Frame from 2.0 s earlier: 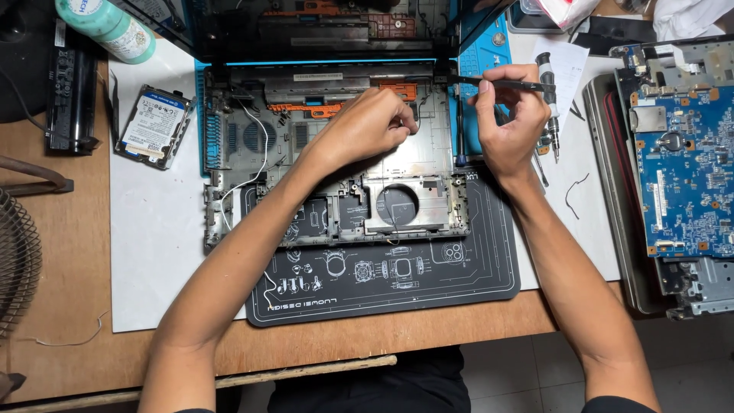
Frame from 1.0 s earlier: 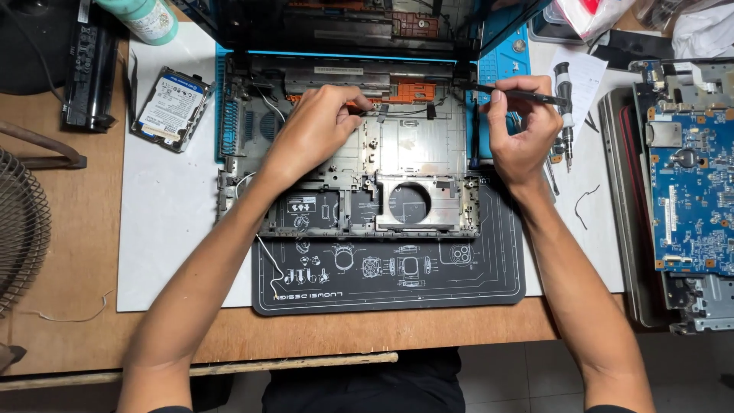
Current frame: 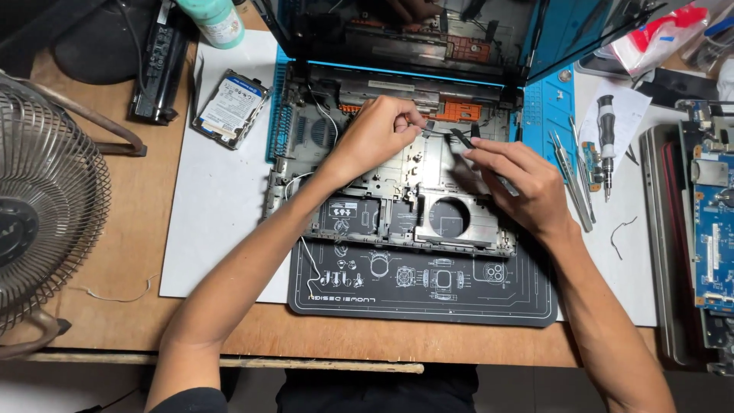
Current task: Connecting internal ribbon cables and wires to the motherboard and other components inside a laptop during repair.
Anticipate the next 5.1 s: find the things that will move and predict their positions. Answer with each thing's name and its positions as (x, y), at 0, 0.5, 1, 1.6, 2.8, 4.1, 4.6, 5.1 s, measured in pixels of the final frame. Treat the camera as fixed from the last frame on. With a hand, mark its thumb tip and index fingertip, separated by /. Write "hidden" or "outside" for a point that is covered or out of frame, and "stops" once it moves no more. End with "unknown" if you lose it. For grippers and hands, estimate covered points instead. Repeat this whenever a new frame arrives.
black pry tool: (484, 161) (466, 160) (465, 150) (525, 160) (470, 153) stops
left hand: (415, 135)/(421, 134) (410, 146)/(417, 149) (408, 138)/(418, 136) (411, 125)/(420, 127) (399, 142)/(408, 137) (409, 139)/(403, 144) (411, 149)/(404, 152) (398, 145)/(397, 147)
right hand: (479, 161)/(464, 159) (460, 166)/(444, 156) (463, 152)/(446, 146) (507, 141)/(495, 139) (470, 155)/(453, 131) stops

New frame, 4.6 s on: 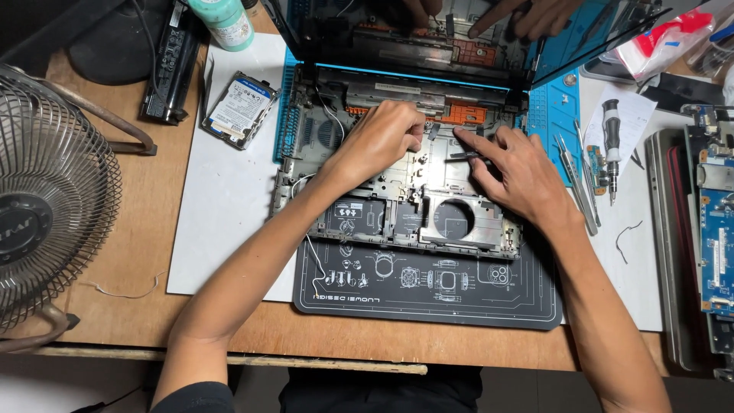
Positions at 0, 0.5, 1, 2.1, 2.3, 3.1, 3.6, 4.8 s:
black pry tool: (473, 154) (471, 154) (470, 154) (474, 154) (477, 154) (520, 139) (455, 88) (440, 112)
thin black wire: (429, 124) (421, 124) (421, 129) (424, 133) (420, 133) (418, 148) (412, 141) (412, 145)
left hand: (416, 152)/(409, 154) (403, 147)/(402, 149) (401, 158)/(402, 165) (404, 167)/(408, 169) (402, 169)/(406, 172) (404, 174)/(407, 174) (402, 170)/(407, 173) (400, 176)/(405, 173)
right hand: (475, 159)/(459, 135) (473, 158)/(458, 135) (473, 158)/(458, 134) (475, 158)/(463, 135) (480, 157)/(469, 133) (499, 135)/(491, 124) (439, 105)/(444, 102) (428, 118)/(425, 113)

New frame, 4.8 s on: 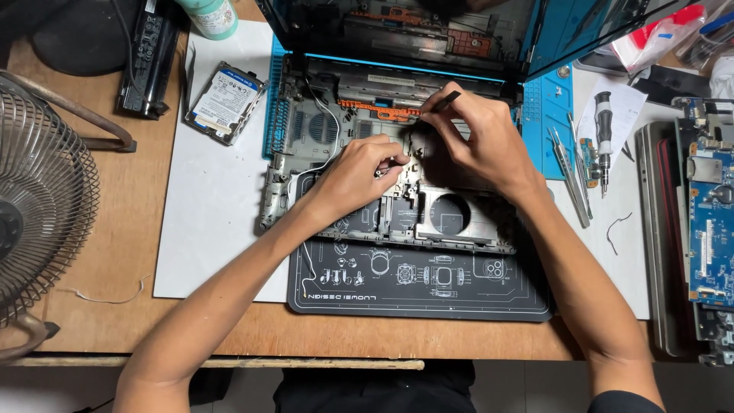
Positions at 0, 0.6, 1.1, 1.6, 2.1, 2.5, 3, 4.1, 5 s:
black pry tool: (440, 107) (449, 163) (445, 171) (475, 153) (473, 155) (456, 174) (451, 178) (462, 173) (534, 148)
left hand: (397, 172)/(402, 169) (395, 174)/(403, 172) (395, 172)/(399, 170) (400, 171)/(401, 174) (402, 180)/(404, 181) (404, 180)/(403, 181) (394, 188)/(399, 187) (393, 185)/(393, 185) (398, 191)/(395, 193)
right hand: (428, 113)/(424, 108) (439, 165)/(431, 164) (439, 169)/(426, 170) (466, 151)/(458, 151) (466, 153)/(459, 152) (445, 171)/(440, 170) (443, 176)/(436, 177) (456, 167)/(451, 168) (530, 150)/(523, 145)

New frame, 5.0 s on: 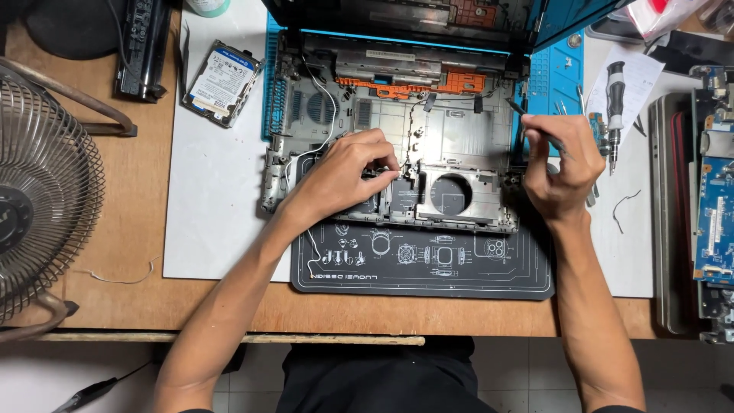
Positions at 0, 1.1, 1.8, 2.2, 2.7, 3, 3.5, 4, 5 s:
black pry tool: (537, 126) (506, 147) stops
left hand: (398, 172)/(395, 174) (399, 202)/(401, 198) (383, 215)/(404, 211) (385, 215)/(421, 196) (386, 210)/(414, 198) (392, 213)/(420, 193) (397, 218)/(419, 196) (381, 199)/(406, 193) (259, 90)/(284, 72)
right hand: (532, 128)/(526, 123) (502, 143)/(496, 140) (500, 144)/(493, 141) (502, 143)/(497, 140) (501, 144)/(499, 138) (500, 145)/(495, 139) (498, 146)/(494, 141) (499, 146)/(494, 141) (502, 144)/(500, 139)

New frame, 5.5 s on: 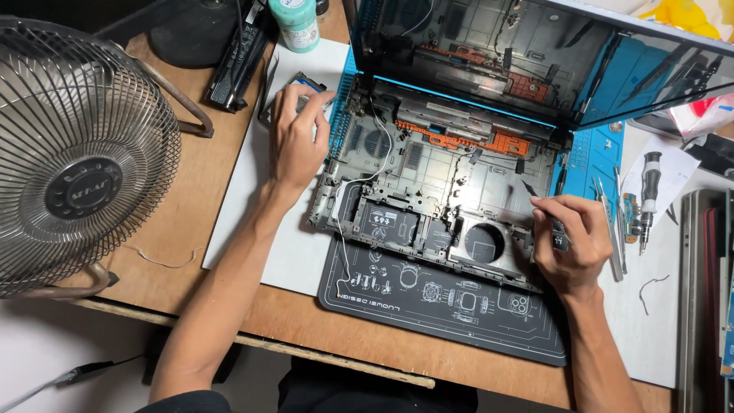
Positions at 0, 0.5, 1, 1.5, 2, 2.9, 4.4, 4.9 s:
black pry tool: (544, 211) (545, 211) (546, 211) (542, 210) (542, 212) (432, 216) (398, 206) (386, 192)
thin white wire: (358, 180) (358, 180) (358, 180) (358, 180) (358, 180) (358, 180) (363, 198) (363, 198)
left hand: (317, 109)/(333, 93) (312, 125)/(306, 81) (306, 122)/(302, 82) (329, 114)/(335, 91) (344, 119)/(350, 104) (346, 99)/(352, 77) (340, 91)/(342, 92) (342, 102)/(358, 112)
right hand: (542, 205)/(540, 199) (541, 206)/(540, 200) (543, 205)/(541, 200) (541, 205)/(539, 199) (541, 207)/(539, 200) (442, 214)/(440, 207) (400, 184)/(395, 167) (402, 174)/(390, 165)

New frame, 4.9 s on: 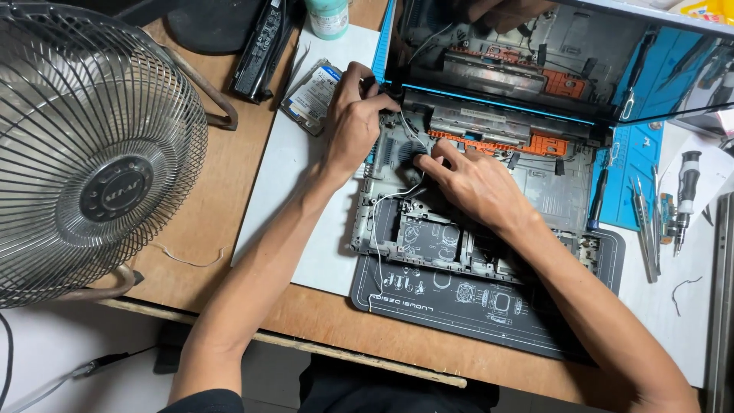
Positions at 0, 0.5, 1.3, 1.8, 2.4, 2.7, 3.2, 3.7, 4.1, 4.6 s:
black pry tool: (422, 188) (428, 179) (428, 164) (414, 143) (429, 154) (428, 166) (429, 158) (420, 152) (415, 145) (460, 184)
thin white wire: (397, 194) (402, 189) (415, 186) (395, 181) (403, 181) (409, 188) (417, 187) (415, 185) (405, 185) (412, 200)
left hand: (378, 93)/(395, 105) (380, 94)/(397, 106) (380, 91)/(400, 105) (380, 89)/(396, 112) (384, 92)/(397, 105) (388, 104)/(404, 114) (378, 110)/(397, 113) (379, 110)/(400, 115) (380, 112)/(402, 118) (387, 111)/(404, 119)
right hand: (439, 170)/(427, 161) (452, 156)/(430, 144) (438, 132)/(438, 125) (427, 124)/(423, 124) (431, 134)/(427, 126) (431, 144)/(427, 132) (443, 135)/(436, 125) (439, 128)/(433, 116) (426, 125)/(430, 118) (466, 198)/(462, 176)

